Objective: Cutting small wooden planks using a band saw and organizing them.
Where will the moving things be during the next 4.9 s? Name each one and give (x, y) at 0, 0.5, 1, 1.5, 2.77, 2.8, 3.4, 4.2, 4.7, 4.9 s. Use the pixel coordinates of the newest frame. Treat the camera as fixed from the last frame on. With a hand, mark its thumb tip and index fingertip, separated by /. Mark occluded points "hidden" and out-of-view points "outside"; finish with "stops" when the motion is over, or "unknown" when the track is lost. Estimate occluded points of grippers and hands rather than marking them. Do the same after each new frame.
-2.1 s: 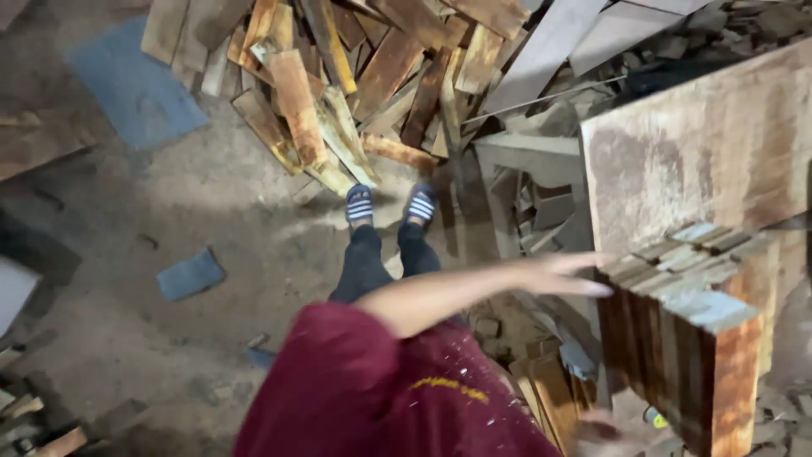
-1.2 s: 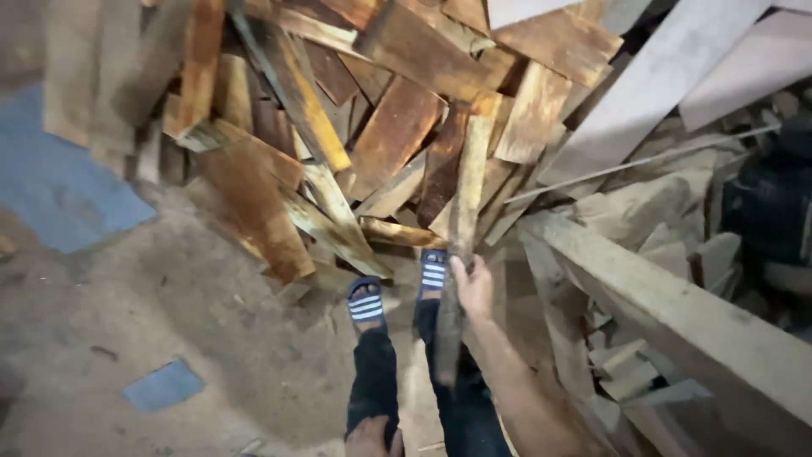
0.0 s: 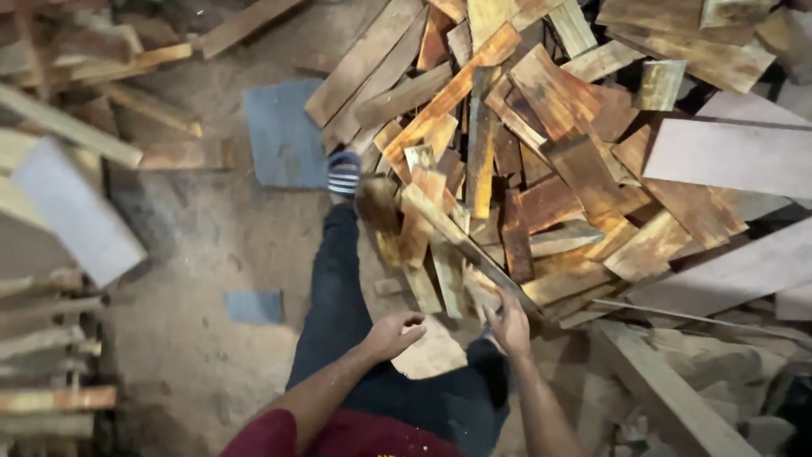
brown wooden plank: (403, 96) (401, 164) (461, 212) (425, 192) (322, 185) (326, 183) (377, 175) (451, 105) (390, 168) (411, 169)
short greyish tan plank: hidden hidden (369, 147) (369, 147) (445, 192) (438, 194) (441, 207) (441, 207) (441, 207) hidden
yellow wooden plank: (492, 19) (492, 19) (492, 19) (492, 19) (492, 19) (492, 19) (424, 83) (422, 158) stops
wide reddish tan plank: hidden hidden hidden hidden hidden hidden (511, 99) (511, 99) (471, 206) (477, 201)
long orange plank with bark edge: (450, 95) (450, 95) (458, 118) hidden hidden hidden (406, 35) stops
left hand: (422, 334)/(420, 321) (402, 263)/(406, 261) (378, 233)/(388, 233) (410, 251)/(407, 226) (328, 211)/(340, 211) (332, 209)/(343, 210) (376, 210)/(382, 213) (442, 148)/(441, 139) (385, 211)/(382, 210) (407, 219)/(402, 218)
right hand: (485, 309)/(498, 291) (395, 178)/(393, 151) (472, 220)/(464, 218) (439, 231)/(439, 221) (498, 206)/(502, 202) (492, 197)/(501, 188) (433, 116)/(452, 99) (518, 179)/(532, 169) (505, 238)/(512, 234) (524, 159)/(561, 159)

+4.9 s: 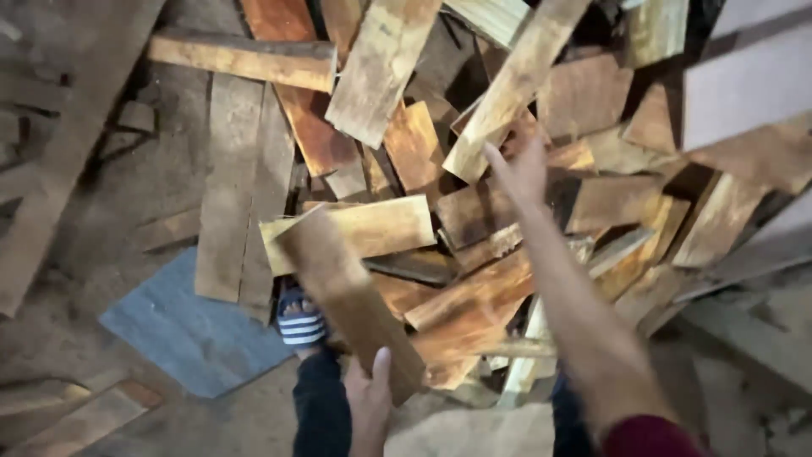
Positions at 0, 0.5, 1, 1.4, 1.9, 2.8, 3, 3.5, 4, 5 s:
brown wooden plank: (351, 302) (370, 280) (426, 241) (421, 281) hidden hidden outside hidden outside outside
long light tan plank: (514, 89) (498, 67) (404, 224) (406, 287) (425, 303) hidden hidden hidden hidden hidden
pale cream plank: (488, 18) (488, 18) (488, 18) (488, 18) (506, 64) outside hidden hidden outside outside
left hand: (384, 347)/(376, 334) (387, 323)/(389, 317) (413, 293)/(425, 282) (405, 340)/(401, 321) (422, 351)/(414, 331) outside outside unknown
right hand: (488, 145)/(537, 120) (447, 109)/(447, 111) (434, 354)/(456, 301) (525, 83)/(563, 39) (537, 97)/(552, 101) outside outside unknown

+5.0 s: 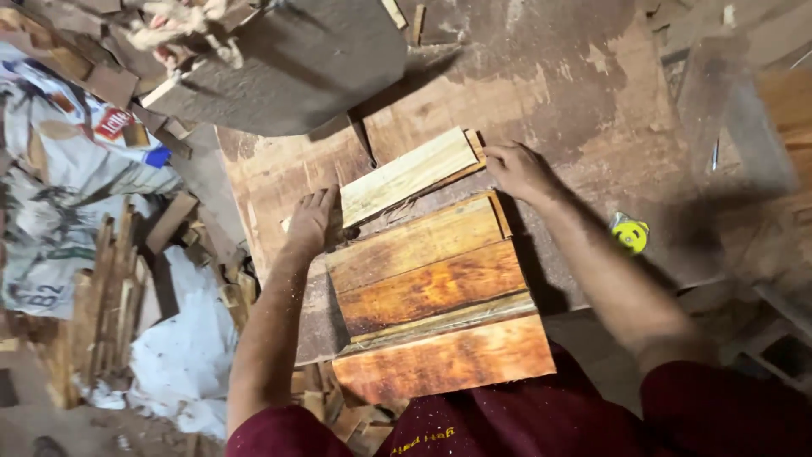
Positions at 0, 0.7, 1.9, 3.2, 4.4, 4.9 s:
brown wooden plank: (475, 146) hidden (396, 189) (471, 151) hidden hidden
pale cream plank: (396, 180) (409, 175) (279, 208) (356, 194) (376, 199) (382, 219)
left hand: (344, 241)/(333, 184) (374, 227)/(348, 173) (261, 285)/(206, 245) (318, 247)/(298, 190) (347, 243)/(335, 196) (357, 253)/(344, 204)
right hand: (490, 158)/(486, 149) (491, 160)/(483, 144) (474, 171)/(449, 135) (502, 143)/(495, 134) (466, 174)/(449, 171) unknown

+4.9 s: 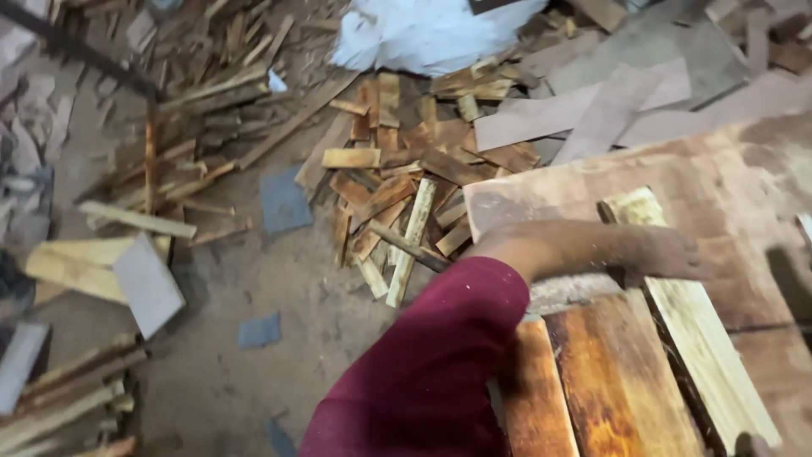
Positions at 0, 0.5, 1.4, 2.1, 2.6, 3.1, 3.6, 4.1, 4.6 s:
pale cream plank: (691, 324) (702, 337) (773, 401) (773, 401) (728, 302) (719, 289) (717, 286) (714, 307) (712, 327)
orange stained plank: (535, 387) (535, 387) (535, 387) (706, 379) (717, 355) (717, 355) (717, 374) (739, 382) (762, 418)
left hand: (634, 279)/(712, 279) (647, 296)/(709, 296) (643, 402)/(707, 393) (682, 381)/(782, 370) (683, 343)/(766, 335) (707, 331)/(766, 320) (670, 324)/(754, 312) (671, 305)/(732, 286) (678, 313)/(724, 301)

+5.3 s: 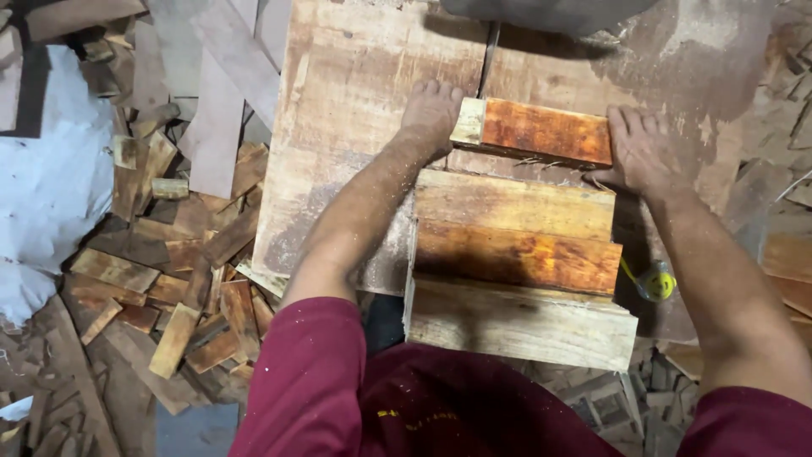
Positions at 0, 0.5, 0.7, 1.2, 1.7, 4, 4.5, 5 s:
pale cream plank: (469, 122) (470, 120) (470, 118) (465, 108) (466, 105) (473, 83) (470, 74) (471, 62)
orange stained plank: (547, 132) (572, 135) (574, 135) (574, 120) (574, 117) (579, 96) (577, 84) (586, 76)
left hand: (446, 143)/(451, 97) (446, 140)/(451, 92) (443, 149)/(457, 81) (442, 134)/(442, 82) (438, 130)/(441, 75) unknown
right hand: (589, 183)/(616, 106) (533, 171)/(545, 94) (535, 162)/(549, 99) (540, 152)/(549, 89) (538, 152)/(553, 85) (541, 131)/(557, 64) (539, 123)/(562, 58) (540, 105)/(565, 66)

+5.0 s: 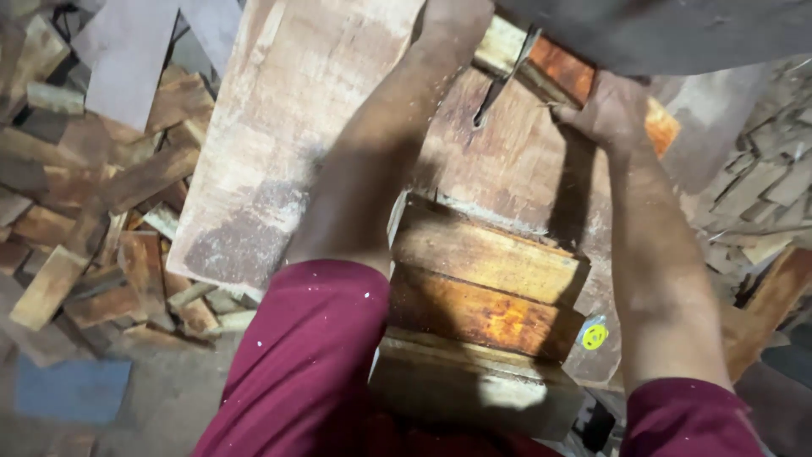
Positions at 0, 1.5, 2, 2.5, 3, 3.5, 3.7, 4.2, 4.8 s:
orange stained plank: (603, 95) (634, 205) (523, 249) (513, 275) (516, 254) stops
small pale wood block: hidden (283, 171) (283, 171) (301, 175) (463, 95) (482, 104) (490, 106) (498, 96) (502, 92)
left hand: (470, 49)/(486, 13) (297, 324)/(243, 298) (284, 257)/(244, 218) (275, 214)/(262, 157) (429, 121)/(455, 60) (456, 124)/(476, 52) (466, 127)/(480, 57) (482, 122)/(498, 51) (473, 105)/(479, 78)
right hand: (556, 113)/(591, 79) (641, 236)/(654, 192) (516, 270)/(511, 250) (504, 278)/(500, 229) (503, 140)/(527, 84) (501, 123)/(497, 128) (507, 120)/(502, 125) (499, 136)/(528, 68) (512, 129)/(538, 75)

